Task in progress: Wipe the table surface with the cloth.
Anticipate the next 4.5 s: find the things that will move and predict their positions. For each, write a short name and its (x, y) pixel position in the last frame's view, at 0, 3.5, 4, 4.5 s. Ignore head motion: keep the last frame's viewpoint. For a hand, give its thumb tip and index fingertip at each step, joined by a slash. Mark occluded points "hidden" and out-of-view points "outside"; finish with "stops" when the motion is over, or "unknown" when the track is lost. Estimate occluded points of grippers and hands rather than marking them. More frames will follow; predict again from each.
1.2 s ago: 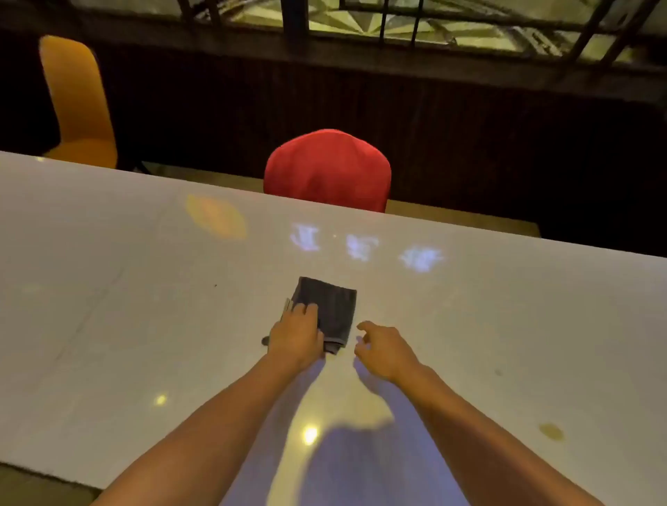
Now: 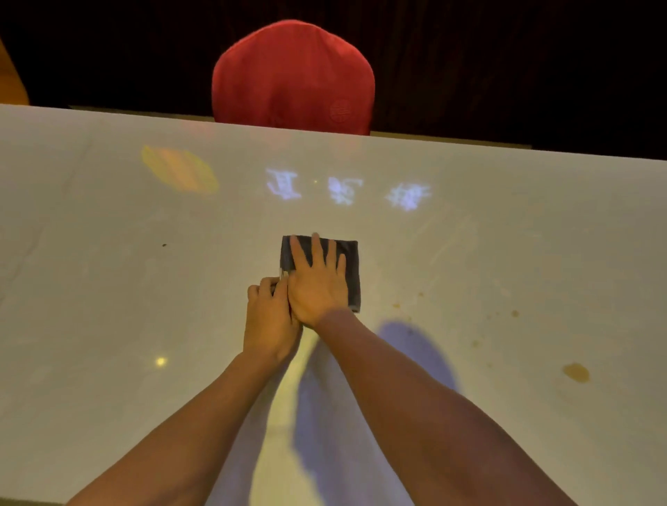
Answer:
dark gray cloth: (320, 273) (202, 414) (259, 293) (323, 302)
right hand: (293, 270)/(301, 239) (204, 403)/(170, 431) (245, 311)/(235, 289) (341, 299)/(316, 288)

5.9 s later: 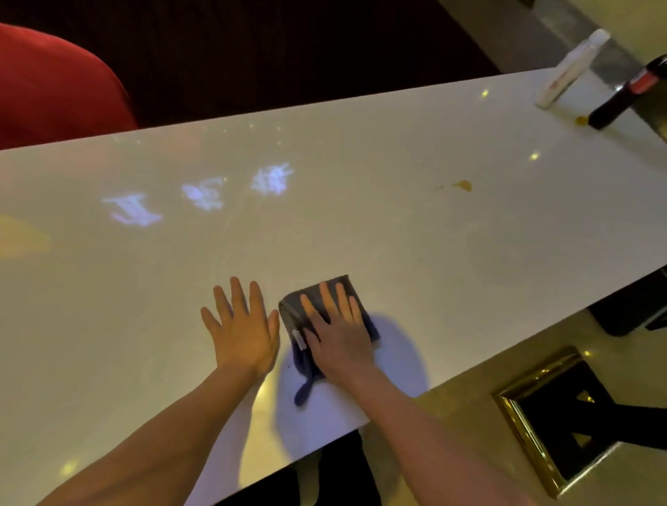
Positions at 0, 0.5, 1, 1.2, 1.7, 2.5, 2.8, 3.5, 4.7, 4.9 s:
dark gray cloth: (327, 321) (310, 363) (443, 246) (436, 279) (464, 235) (487, 177) (408, 201) (402, 250) (329, 259) (388, 246)
left hand: (273, 309)/(251, 284) (272, 290)/(258, 272) (359, 269)/(343, 257) (386, 253)/(368, 240) (434, 220)/(413, 212) (408, 234)/(382, 221) (368, 233)/(351, 230) (250, 286)/(238, 269) (230, 302)/(210, 276) (231, 300)/(212, 274)
right hand: (302, 332)/(302, 301) (284, 377)/(287, 336) (425, 246)/(433, 226) (430, 295)/(413, 269) (450, 250)/(441, 225) (475, 175)/(480, 168) (400, 215)/(394, 194) (393, 259)/(395, 233) (308, 271)/(310, 243) (364, 241)/(378, 225)

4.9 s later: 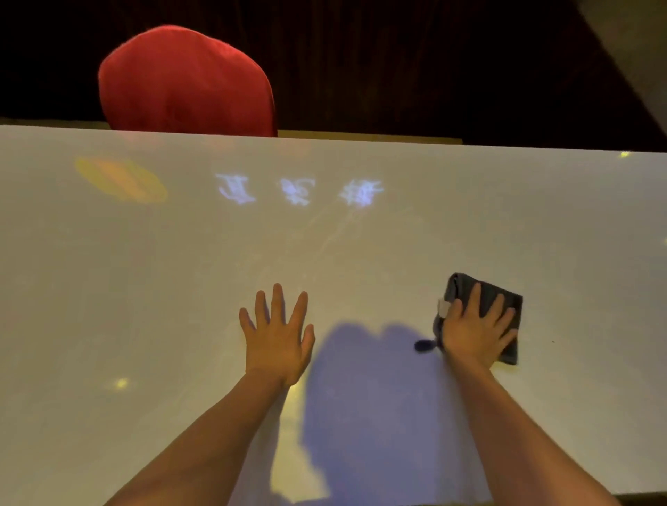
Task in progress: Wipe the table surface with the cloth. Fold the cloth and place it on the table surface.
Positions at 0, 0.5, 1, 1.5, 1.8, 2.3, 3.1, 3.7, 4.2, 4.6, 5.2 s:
dark gray cloth: (480, 318) (500, 334) (640, 395) (639, 329) (598, 314) (544, 312) (300, 264) (217, 309) (267, 304) (289, 323) (178, 267)
left hand: (310, 323)/(299, 290) (330, 327)/(313, 300) (521, 350)/(513, 327) (574, 347)/(558, 313) (573, 333)/(550, 302) (510, 311)/(486, 289) (286, 375)/(253, 354) (274, 383)/(253, 365) (242, 319)/(228, 332) (273, 330)/(261, 327) (132, 270)/(140, 254)
right hand: (455, 303)/(475, 290) (474, 326)/(492, 305) (619, 391)/(636, 367) (618, 332)/(616, 304) (576, 323)/(568, 298) (524, 325)/(516, 298) (276, 279)/(267, 253) (213, 330)/(190, 311) (264, 346)/(255, 313) (300, 311)/(315, 279) (210, 248)/(207, 254)

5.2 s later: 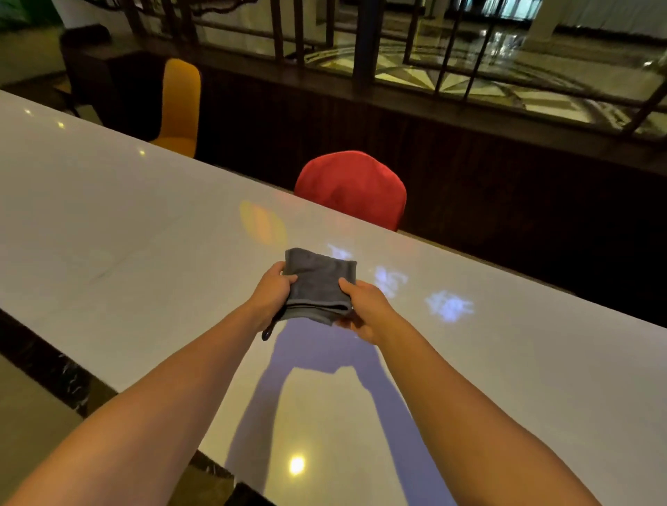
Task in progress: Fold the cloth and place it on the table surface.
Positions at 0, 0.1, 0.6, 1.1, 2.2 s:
dark gray cloth: (317, 285) (301, 264) (263, 224) (266, 239) (241, 272)
left hand: (294, 275)/(300, 269) (279, 252)/(282, 248) (245, 215)/(249, 206) (253, 235)/(257, 218) (232, 277)/(238, 254)
right hand: (341, 281)/(335, 285) (324, 255)/(317, 259) (270, 221)/(273, 219) (270, 247)/(294, 233) (235, 288)/(265, 265)

